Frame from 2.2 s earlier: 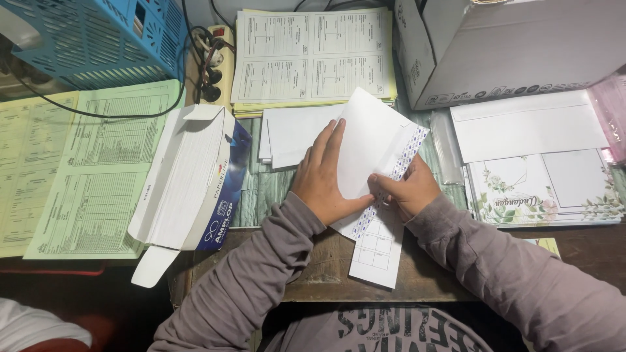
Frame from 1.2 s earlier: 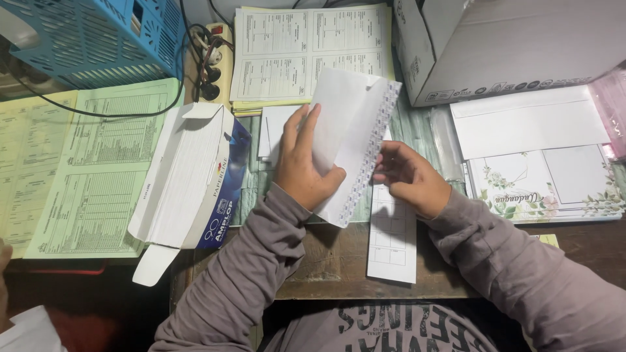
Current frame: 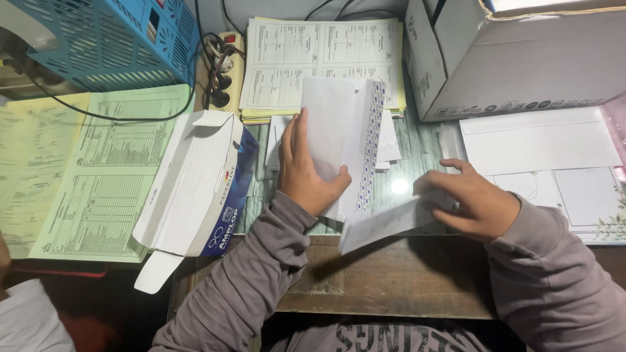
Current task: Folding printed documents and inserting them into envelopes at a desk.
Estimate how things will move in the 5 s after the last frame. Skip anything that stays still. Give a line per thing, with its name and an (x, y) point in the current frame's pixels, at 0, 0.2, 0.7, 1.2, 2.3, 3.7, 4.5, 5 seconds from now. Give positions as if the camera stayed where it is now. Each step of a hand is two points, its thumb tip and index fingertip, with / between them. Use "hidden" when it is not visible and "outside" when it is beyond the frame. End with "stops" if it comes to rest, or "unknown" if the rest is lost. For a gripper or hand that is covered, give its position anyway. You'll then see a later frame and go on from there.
white envelope with patterned flap: (339, 147) (341, 149) (344, 151) (348, 151) (355, 153) (379, 174) (372, 168) (384, 147)
folded white printed form: (396, 219) (405, 181) (451, 146) (419, 154) (410, 168) hidden hidden hidden
left hand: (343, 169)/(303, 112) (345, 173)/(310, 114) (350, 173)/(315, 115) (358, 176)/(297, 115) (371, 186)/(313, 116) (364, 176)/(350, 130) (359, 168)/(338, 127) (352, 165)/(314, 117)
right hand: (435, 208)/(418, 196) (439, 199)/(408, 177) (464, 184)/(398, 151) (406, 177)/(429, 134) (403, 190)/(417, 132) (406, 186)/(397, 161) (447, 146)/(420, 158) (407, 187)/(386, 156)

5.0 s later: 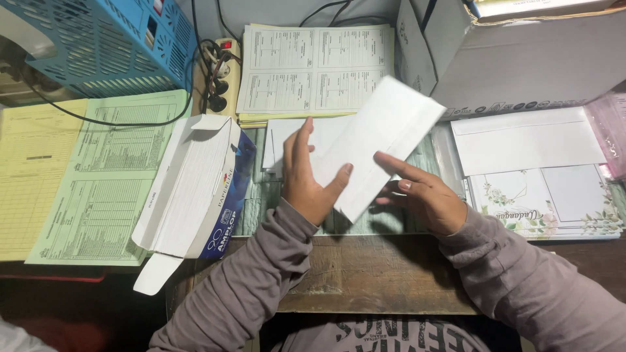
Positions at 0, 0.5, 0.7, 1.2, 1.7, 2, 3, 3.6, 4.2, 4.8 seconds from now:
white envelope with patterned flap: (378, 149) (347, 141) (332, 145) stops
white printed form sheet: (316, 68) (316, 68) (316, 68) (316, 68) (316, 68) (316, 68) (314, 73) (318, 74) (325, 127) (387, 194)
left hand: (346, 166)/(308, 120) (321, 172)/(331, 166) (302, 175)/(309, 165) (344, 181)/(343, 162) (348, 179)/(348, 162) (335, 175)/(344, 163) (336, 175)/(337, 156) (335, 175)/(337, 157) (314, 167)/(326, 148) (286, 225)/(282, 203)
right hand: (400, 186)/(379, 157) (367, 198)/(357, 157) (394, 189)/(384, 185) (463, 178)/(475, 147) (448, 165)/(460, 153) (446, 160)/(454, 142) (396, 101)/(388, 99) (390, 104)/(386, 105) (394, 181)/(390, 174) (537, 215)/(515, 178)

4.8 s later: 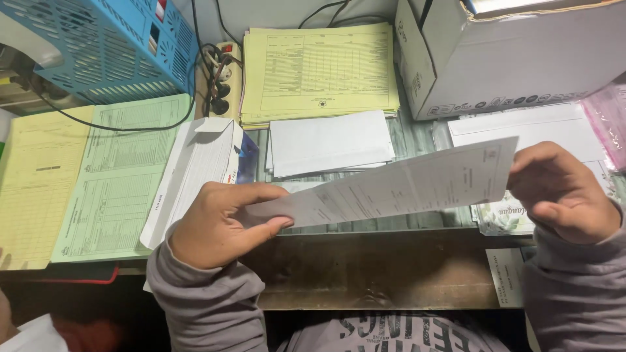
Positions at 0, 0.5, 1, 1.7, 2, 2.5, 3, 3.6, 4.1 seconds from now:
white printed form sheet: (386, 190) (378, 225) (380, 246) (364, 242) (367, 243) (359, 244) stops
left hand: (290, 223)/(285, 202) (295, 192)/(288, 139) (369, 265)/(377, 220) (332, 223)/(382, 193) (374, 264)/(371, 229) (354, 226)/(357, 173) (390, 265)/(380, 195) stops
right hand: (537, 207)/(515, 172) (464, 215)/(442, 178) (445, 232)/(455, 219) (446, 234)/(440, 203) (407, 256)/(396, 206) (386, 281)/(377, 223) (389, 271)/(386, 215) (408, 267)/(398, 211) (456, 318)/(426, 280)

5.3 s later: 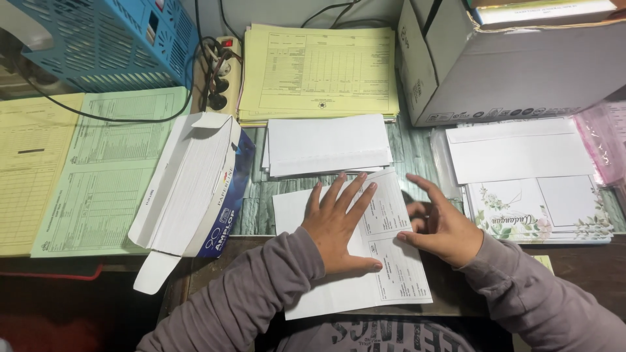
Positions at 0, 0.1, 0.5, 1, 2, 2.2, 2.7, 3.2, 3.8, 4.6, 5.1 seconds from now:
white printed form sheet: (352, 242) (357, 238) (383, 218) (380, 223) (364, 234) (358, 235) (358, 236) (358, 238) (356, 236) (358, 237) (373, 232)
left hand: (383, 270)/(374, 186) (382, 256)/(366, 170) (213, 163)/(272, 126) (363, 250)/(368, 212) (335, 196)/(349, 175) (352, 214)/(352, 195) (365, 258)/(363, 200) (364, 282)/(361, 193) (363, 289)/(356, 191) (371, 293)/(356, 198) (376, 285)/(366, 187)
right hand: (403, 239)/(412, 176) (408, 234)/(408, 186) (449, 248)/(448, 219) (417, 227)/(431, 236) (380, 267)/(362, 228) (374, 284)/(357, 231) (380, 256)/(372, 200) (395, 294)/(386, 227) (403, 268)/(387, 229) (384, 236)/(387, 188) (396, 228)/(405, 174)

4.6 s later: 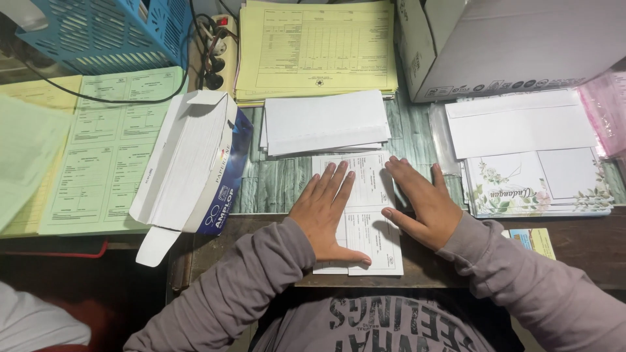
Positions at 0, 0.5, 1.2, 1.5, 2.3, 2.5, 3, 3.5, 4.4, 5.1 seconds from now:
white printed form sheet: (356, 213) (378, 203) (367, 208) (373, 200) (383, 193) (384, 195) (385, 196) (378, 200) (387, 215) (387, 215)
white envelope with patterned flap: (520, 123) (520, 123) (520, 123) (520, 123) (520, 123) (520, 123) (520, 123) (520, 123) (518, 123) (506, 165)
left hand: (369, 266)/(353, 174) (373, 257)/(363, 161) (336, 194)/(325, 179) (335, 179)/(331, 178) (374, 216)/(378, 182) (373, 223)/(375, 180) (381, 256)/(371, 166) (375, 273)/(371, 167) (377, 247)/(367, 166) (378, 222)/(386, 207)
right hand: (382, 211)/(385, 164) (394, 203)/(403, 149) (409, 231)/(390, 228) (389, 226)/(375, 203) (405, 200)/(388, 155) (402, 198)/(389, 156) (389, 227)/(369, 208) (392, 283)/(367, 253) (491, 166)/(486, 133) (480, 181)/(475, 130)

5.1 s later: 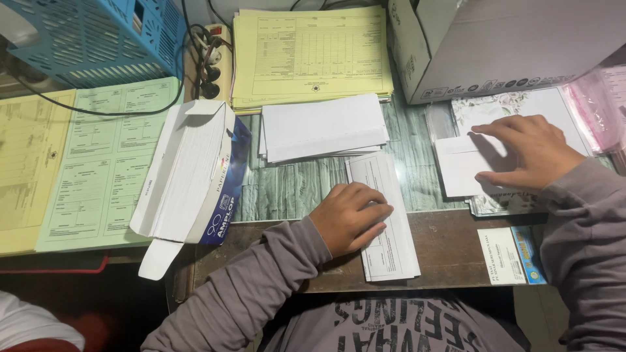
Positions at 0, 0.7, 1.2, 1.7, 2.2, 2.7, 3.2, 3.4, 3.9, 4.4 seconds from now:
white envelope with patterned flap: (504, 163) (454, 151) (370, 170) (369, 177) (356, 154) (366, 155) (364, 148) (368, 145) (380, 150) (329, 135)
left hand: (382, 225)/(389, 209) (388, 214)/(398, 202) (330, 150)/(348, 137) (358, 184)/(363, 148) (339, 165)/(332, 133) (354, 171)/(334, 130) (333, 151)/(315, 109) (369, 178)/(331, 113) (362, 186)/(328, 109) (325, 155)/(300, 102)
right hand: (479, 179)/(472, 130) (485, 124)/(495, 78) (394, 155)/(409, 114) (373, 177)/(401, 114) (381, 179)/(401, 114) (366, 184)/(376, 135) (370, 170)/(371, 150) (369, 173)/(372, 159) (375, 167)/(376, 154) (387, 172)/(375, 152)

